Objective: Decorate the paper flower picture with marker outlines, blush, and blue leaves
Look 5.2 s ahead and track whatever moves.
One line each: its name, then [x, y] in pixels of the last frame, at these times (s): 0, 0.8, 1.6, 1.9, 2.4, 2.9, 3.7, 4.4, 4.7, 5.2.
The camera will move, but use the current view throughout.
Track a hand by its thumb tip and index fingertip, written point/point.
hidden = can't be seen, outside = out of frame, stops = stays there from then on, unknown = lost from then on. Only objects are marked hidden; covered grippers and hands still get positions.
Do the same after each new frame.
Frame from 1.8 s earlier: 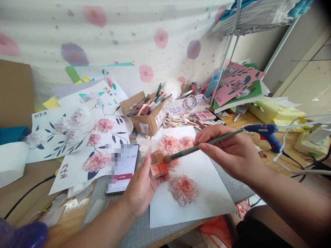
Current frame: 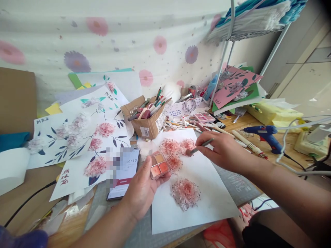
green-handled makeup brush: [200, 147] [207, 143] [205, 130] [210, 130] [213, 138] [209, 140] [213, 134] [209, 135] [208, 136] [207, 138]
left hand: [151, 156]/[162, 155] [151, 156]/[161, 156] [151, 156]/[161, 156] [150, 157]/[160, 156] [150, 156]/[161, 156] [147, 156]/[162, 151] [148, 155]/[161, 152] [147, 156]/[157, 150] [148, 156]/[156, 150] [145, 156]/[159, 152]
right hand: [200, 145]/[199, 148] [207, 140]/[206, 142] [205, 127]/[206, 129] [207, 128]/[209, 131] [213, 129]/[216, 132] [210, 141]/[207, 138] [211, 138]/[204, 134] [205, 140]/[200, 136] [206, 141]/[197, 135] [205, 142]/[197, 136]

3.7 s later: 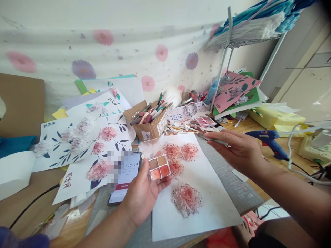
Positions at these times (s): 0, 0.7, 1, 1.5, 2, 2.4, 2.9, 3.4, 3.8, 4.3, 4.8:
green-handled makeup brush: [213, 139] [209, 140] [208, 141] [207, 143] [210, 144] [208, 141] [220, 140] [198, 144] [194, 147] [188, 151] [186, 154]
left hand: [149, 160]/[162, 156] [148, 161]/[158, 154] [149, 161]/[157, 154] [147, 161]/[160, 156] [151, 162]/[163, 162] [149, 161]/[162, 162] [147, 159]/[164, 164] [149, 160]/[166, 169] [150, 160]/[166, 164] [148, 160]/[164, 167] [148, 159]/[166, 168]
right hand: [211, 143]/[204, 139] [205, 145]/[200, 140] [206, 146]/[198, 140] [205, 147]/[197, 141] [208, 147]/[201, 142] [208, 144]/[202, 142] [222, 142]/[215, 139] [199, 144]/[195, 146] [189, 149]/[188, 148] [187, 152]/[182, 154] [187, 156]/[181, 159]

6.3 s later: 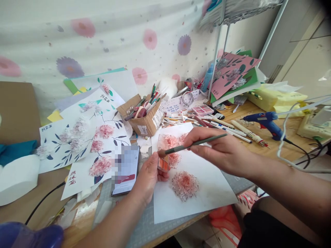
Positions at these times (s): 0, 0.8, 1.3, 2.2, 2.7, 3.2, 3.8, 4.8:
green-handled makeup brush: [192, 145] [201, 136] [199, 139] [194, 150] [194, 153] [194, 154] [196, 156] [186, 146]
small four-colour blush palette: [163, 162] [165, 157] [162, 160] [162, 160] [162, 161] [162, 160] [163, 161] [154, 154]
left hand: [156, 151]/[166, 163] [160, 146]/[166, 159] [157, 149]/[165, 157] [157, 150]/[164, 159] [156, 150]/[164, 159] [157, 149]/[164, 159] [158, 150]/[165, 159] [146, 146]/[155, 155]
right hand: [191, 146]/[185, 149] [199, 138]/[194, 141] [196, 143]/[190, 145] [196, 153]/[189, 155] [196, 157]/[187, 158] [197, 159]/[188, 160] [196, 159]/[187, 161] [186, 145]/[186, 148]

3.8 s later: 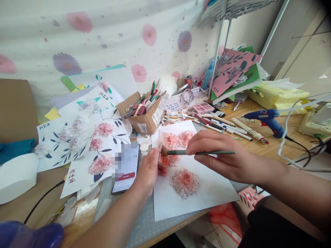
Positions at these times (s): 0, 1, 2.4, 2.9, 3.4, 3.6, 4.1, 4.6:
green-handled makeup brush: [198, 152] [187, 143] [180, 129] [182, 129] [214, 114] [209, 123] [213, 123] [214, 122]
small four-colour blush palette: [163, 158] [154, 151] [156, 142] [158, 138] [169, 130] [177, 131] [181, 130] [178, 129]
left hand: [158, 147]/[165, 156] [146, 143]/[155, 152] [149, 137]/[159, 144] [154, 135]/[162, 142] [166, 130]/[169, 134] [176, 127]/[178, 133] [181, 125]/[182, 130] [178, 124]/[180, 129]
right hand: [197, 156]/[188, 157] [187, 142]/[186, 145] [183, 129]/[180, 129] [186, 129]/[183, 130] [212, 114]/[207, 115] [211, 120]/[209, 123] stops

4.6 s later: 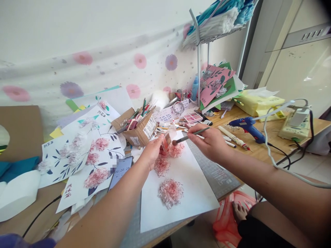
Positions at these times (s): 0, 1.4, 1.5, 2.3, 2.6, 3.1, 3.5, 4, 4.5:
green-handled makeup brush: [190, 135] [179, 167] [181, 160] [176, 164] [174, 162] [164, 177] [179, 151] [182, 160] [170, 180]
small four-colour blush palette: [166, 141] [143, 163] [142, 163] [139, 161] [139, 161] [141, 161] [140, 161] [149, 168] [148, 168]
left hand: [165, 136]/[168, 141] [137, 163]/[145, 165] [137, 162]/[145, 164] [136, 161]/[138, 157] [136, 161]/[139, 156] [137, 161]/[139, 156] [136, 162]/[143, 158] [141, 166]/[154, 172] [142, 165]/[152, 166]
right hand: [189, 134]/[188, 137] [177, 164]/[180, 168] [179, 160]/[181, 164] [175, 168]/[175, 170] [171, 166]/[171, 169] [163, 180]/[163, 183] [172, 153]/[172, 155] [179, 162]/[177, 163] [170, 180]/[169, 183]

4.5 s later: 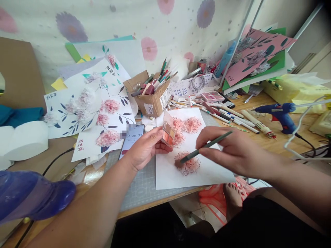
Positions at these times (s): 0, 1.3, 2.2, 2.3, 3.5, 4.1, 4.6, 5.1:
green-handled makeup brush: [203, 148] [244, 122] [227, 147] [228, 139] [184, 118] [208, 87] [222, 81] [224, 102]
small four-colour blush palette: [168, 135] [173, 138] [171, 135] [171, 136] [166, 132] [206, 103] hidden hidden
left hand: [164, 130]/[171, 134] [168, 133]/[177, 136] [166, 132]/[174, 132] [166, 132]/[173, 132] [161, 131]/[164, 125] [161, 126]/[159, 123] [152, 127]/[149, 124] [158, 133]/[157, 127]
right hand: [203, 149]/[201, 151] [235, 123]/[232, 126] [223, 147]/[222, 150] [225, 142]/[224, 145] [172, 143]/[174, 126] [203, 107]/[204, 108] [214, 98]/[216, 94] [221, 103]/[219, 98]

